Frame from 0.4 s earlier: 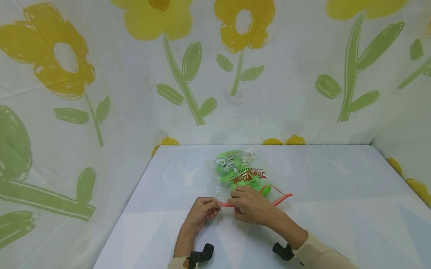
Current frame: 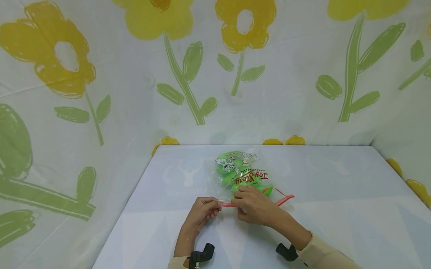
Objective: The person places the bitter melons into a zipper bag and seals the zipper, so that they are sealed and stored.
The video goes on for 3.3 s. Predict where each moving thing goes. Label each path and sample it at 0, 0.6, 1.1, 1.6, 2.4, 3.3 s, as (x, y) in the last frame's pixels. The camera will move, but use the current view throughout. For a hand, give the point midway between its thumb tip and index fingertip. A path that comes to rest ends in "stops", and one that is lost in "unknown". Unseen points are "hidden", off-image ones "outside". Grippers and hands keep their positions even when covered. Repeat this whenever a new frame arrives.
right hand: (236, 211) (243, 210) (250, 210) (261, 211) (275, 210) unknown

